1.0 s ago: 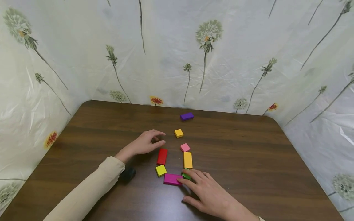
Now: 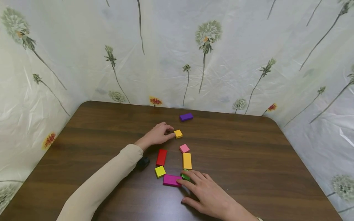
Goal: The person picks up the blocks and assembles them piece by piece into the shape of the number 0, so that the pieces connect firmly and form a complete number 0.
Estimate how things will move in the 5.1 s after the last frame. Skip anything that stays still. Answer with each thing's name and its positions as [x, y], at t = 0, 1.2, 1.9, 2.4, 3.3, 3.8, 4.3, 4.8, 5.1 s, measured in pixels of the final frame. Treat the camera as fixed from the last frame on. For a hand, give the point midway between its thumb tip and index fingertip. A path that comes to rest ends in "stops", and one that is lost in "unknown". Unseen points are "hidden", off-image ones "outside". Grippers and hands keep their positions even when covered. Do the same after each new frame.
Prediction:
small orange-yellow square block: [178, 134] [177, 134] [175, 132] [170, 134] [165, 141] [165, 144] stops
left hand: [181, 132] [183, 133] [182, 130] [177, 131] [173, 138] [173, 140] [174, 141] stops

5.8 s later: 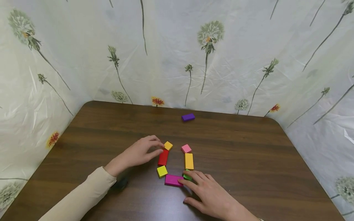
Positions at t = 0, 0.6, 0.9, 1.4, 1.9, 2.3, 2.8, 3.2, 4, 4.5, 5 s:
left hand: [171, 150] [176, 185] stops
right hand: [187, 188] [188, 188] [188, 188] [191, 173] [203, 129] [202, 119] [199, 114] [196, 115] [195, 120] stops

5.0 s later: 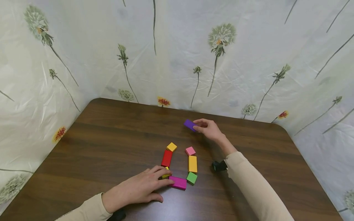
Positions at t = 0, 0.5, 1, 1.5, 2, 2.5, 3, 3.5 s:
purple rectangular block: [191, 126] [187, 128] [185, 133] [183, 138] [183, 140] stops
right hand: [200, 125] [197, 127] [195, 130] [193, 135] [192, 137] stops

